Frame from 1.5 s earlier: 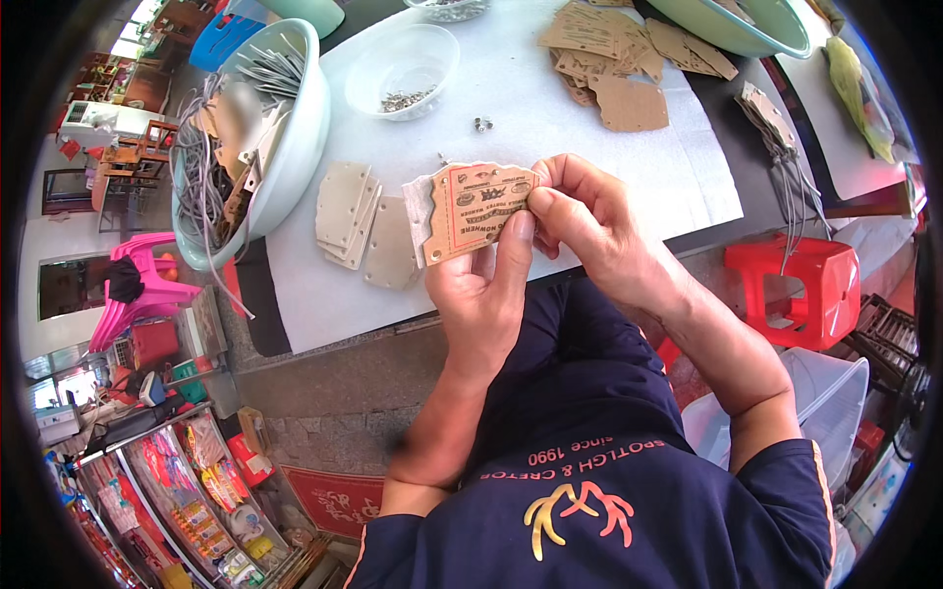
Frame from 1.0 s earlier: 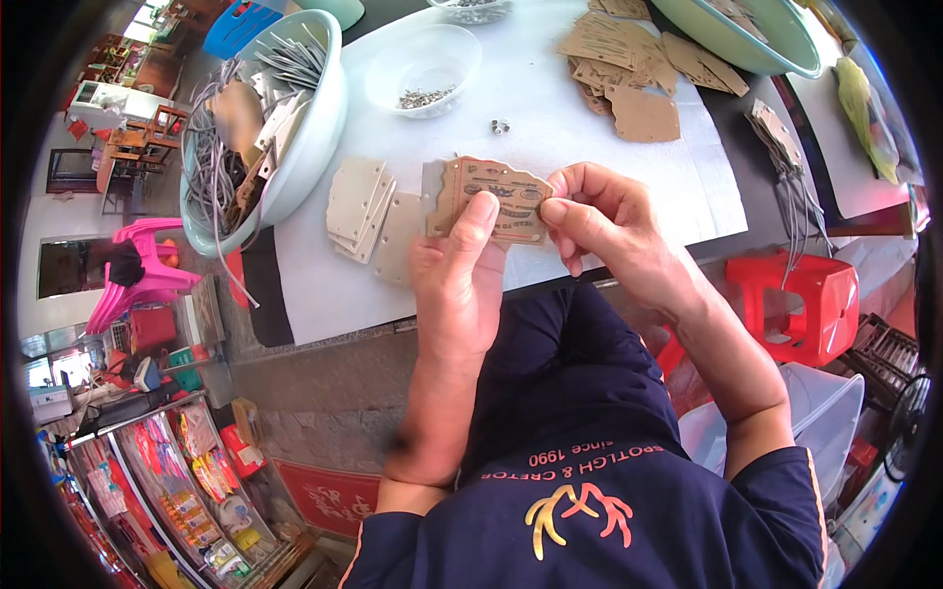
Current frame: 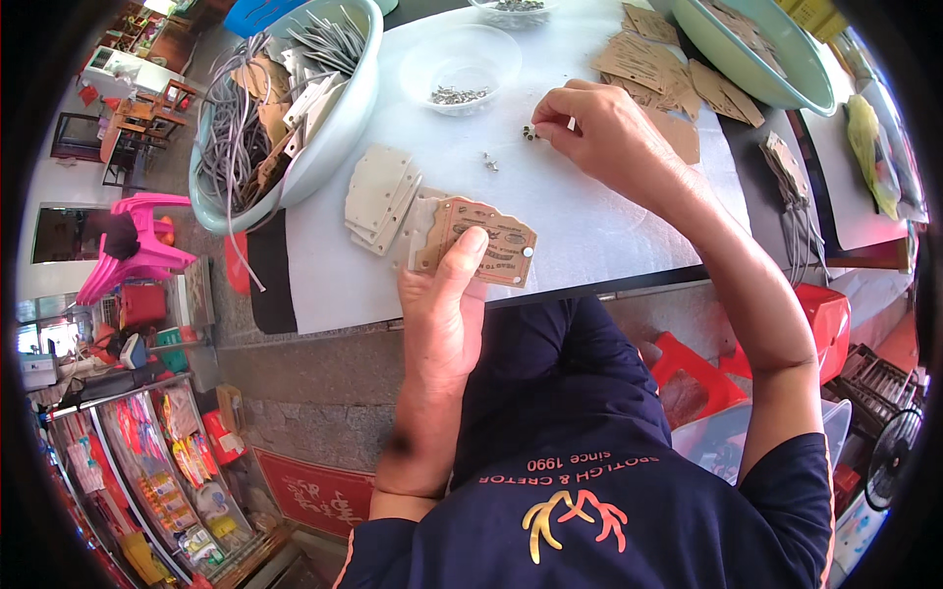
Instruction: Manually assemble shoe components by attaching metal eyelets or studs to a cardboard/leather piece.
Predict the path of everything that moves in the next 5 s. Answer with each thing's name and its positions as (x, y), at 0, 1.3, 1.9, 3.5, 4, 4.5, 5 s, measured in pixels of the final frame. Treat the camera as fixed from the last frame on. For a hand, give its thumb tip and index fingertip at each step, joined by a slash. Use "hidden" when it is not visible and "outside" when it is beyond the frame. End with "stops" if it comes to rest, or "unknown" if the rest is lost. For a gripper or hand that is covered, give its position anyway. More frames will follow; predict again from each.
brown printed patch with grey backing: (476, 240) (488, 228) (506, 228) (491, 235) (500, 233) stops
small metal stud: (528, 252) (541, 237) (559, 241) (545, 248) (552, 245) hidden hidden
small metal stud: hidden (537, 133) (547, 184) hidden (553, 195) (538, 211) (542, 212)
left hand: (470, 241)/(466, 201) (493, 221)/(490, 193) (512, 222)/(504, 190) (497, 230)/(487, 197) (510, 230)/(508, 202) (523, 229)/(521, 202) (523, 232)/(521, 204)
right hand: (553, 127)/(551, 120) (553, 133)/(552, 140) (559, 177)/(552, 195) (590, 177)/(597, 173) (569, 202)/(575, 195) (551, 222)/(558, 209) (557, 222)/(565, 216)

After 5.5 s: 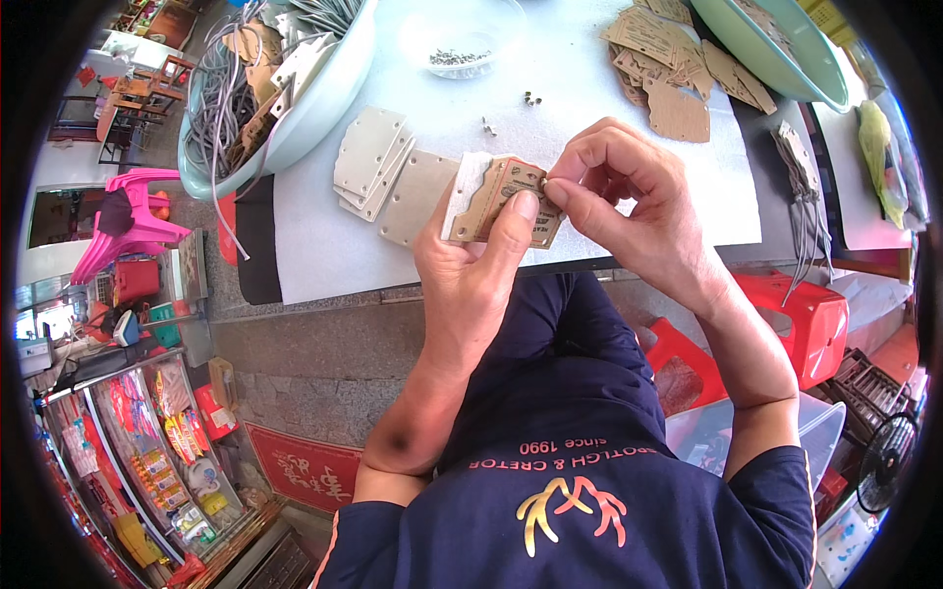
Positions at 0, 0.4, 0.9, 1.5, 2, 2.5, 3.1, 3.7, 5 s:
small metal stud: hidden hidden hidden hidden (539, 101) (534, 101) (524, 161) (519, 168) hidden
left hand: (525, 199)/(522, 169) (527, 200)/(527, 172) (532, 205)/(527, 172) (538, 206)/(530, 173) (478, 193)/(485, 168) (478, 193)/(485, 170) (493, 190)/(488, 159) (497, 189)/(494, 159) (510, 188)/(502, 161)
right hand: (558, 193)/(566, 184) (560, 190)/(559, 180) (560, 193)/(560, 185) (558, 192)/(558, 191) (570, 110)/(567, 103) (552, 94)/(559, 89) (536, 156)/(536, 158) (541, 178)/(538, 162) (533, 176)/(547, 165)

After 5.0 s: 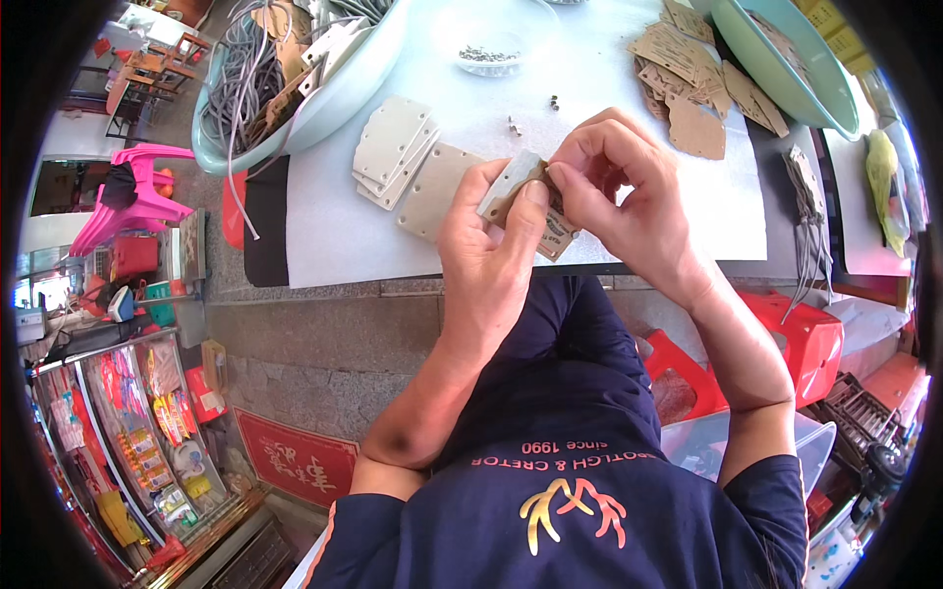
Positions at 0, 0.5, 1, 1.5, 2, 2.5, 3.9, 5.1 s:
small metal stud: hidden hidden hidden (546, 169) (543, 174) (544, 167) (554, 168) (564, 180)
left hand: (536, 187)/(528, 160) (537, 187)/(526, 160) (536, 188)/(524, 163) (542, 194)/(536, 168) (537, 196)/(532, 177) (537, 174)/(527, 161) (545, 184)/(535, 168) (558, 200)/(545, 182)
right hand: (559, 178)/(573, 168) (558, 178)/(569, 168) (560, 172)/(554, 163) (561, 180)/(558, 172) (563, 184)/(556, 171) (564, 176)/(551, 158) (567, 180)/(572, 172) (572, 191)/(570, 173)

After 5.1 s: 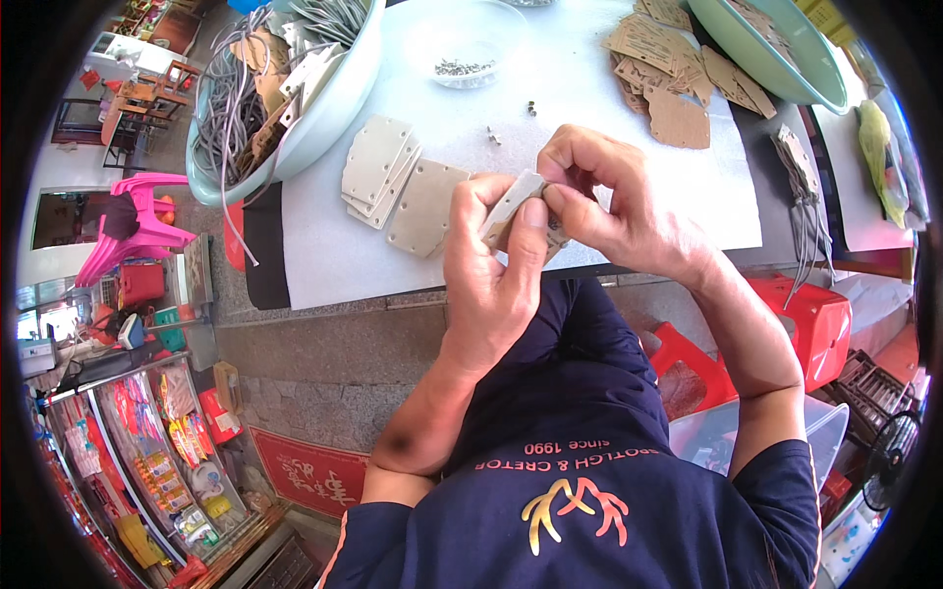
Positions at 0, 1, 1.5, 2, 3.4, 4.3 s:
brown printed patch: hidden (664, 32) (654, 35) (663, 29) (392, 301) (397, 297)
left hand: (538, 209)/(525, 192) (515, 196)/(517, 188) (531, 207)/(534, 195) (535, 212)/(540, 198) (381, 320)/(355, 253) (392, 314)/(366, 247)
right hand: (553, 197)/(552, 179) (823, 23)/(802, 11) (665, 67)/(673, 50) (684, 65)/(681, 55) (449, 222)/(432, 160) (459, 225)/(414, 190)

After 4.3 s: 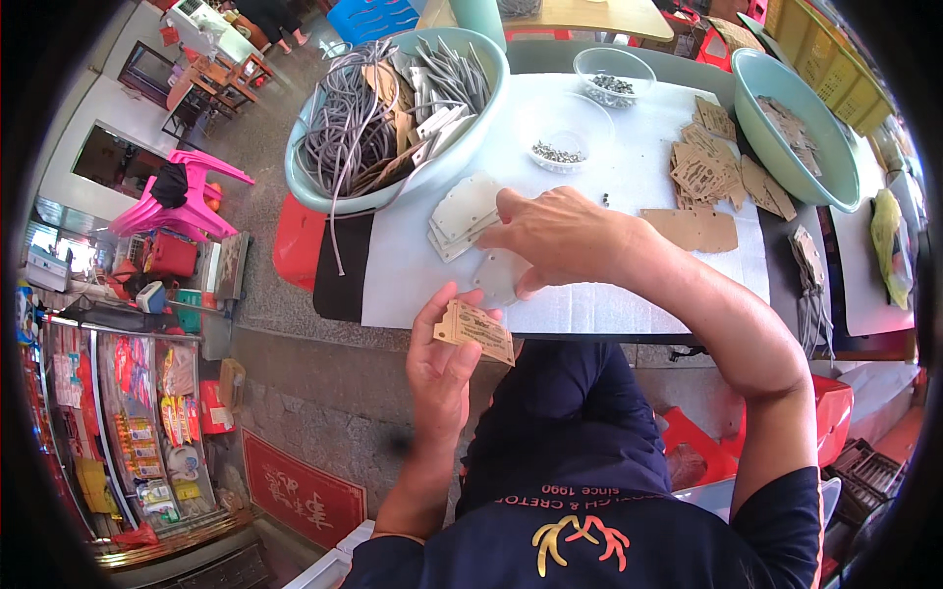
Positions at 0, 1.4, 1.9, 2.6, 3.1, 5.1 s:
brown printed patch: (474, 331) (470, 283) (546, 305) (594, 325) (624, 316) (646, 284)
grey backing piece with holes: (501, 275) (552, 290) (549, 293) (544, 296) (544, 296) (540, 282)
left hand: (472, 343)/(450, 284) (443, 295)/(438, 231) (536, 319)/(507, 230) (531, 353)/(541, 359) (562, 343)/(565, 347) (489, 268)/(487, 245)
right hand: (530, 284)/(497, 247) (566, 284)/(568, 276) (575, 308)/(574, 264) (630, 335)/(624, 339) (653, 346)/(648, 347) (679, 307)/(669, 315)

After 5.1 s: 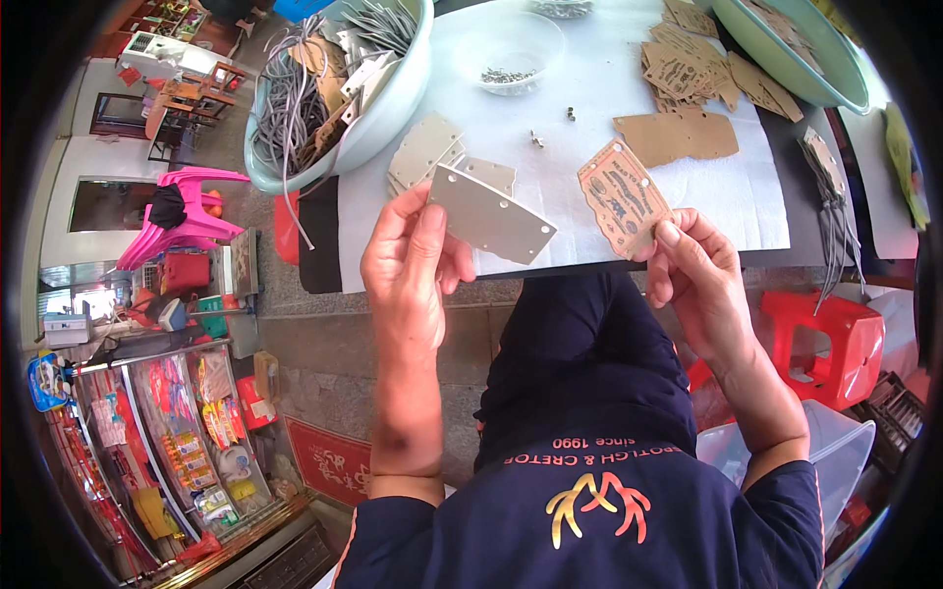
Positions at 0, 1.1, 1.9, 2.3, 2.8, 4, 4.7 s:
brown printed patch: (625, 200) (573, 298) (555, 265) (566, 233) (568, 230) (570, 202) (575, 250)
grey backing piece with holes: (491, 215) (489, 259) (538, 255) (551, 232) (557, 228) (548, 212) (560, 247)
left hand: (439, 211)/(438, 186) (492, 213)/(513, 199) (517, 211)/(585, 194) (513, 235)/(542, 163) unknown
right hand: (675, 226)/(666, 236) (633, 256)/(623, 249) (597, 240)/(601, 223) (618, 215)/(618, 206) (615, 213)/(617, 204) (615, 200)/(599, 205) (608, 209)/(590, 204)

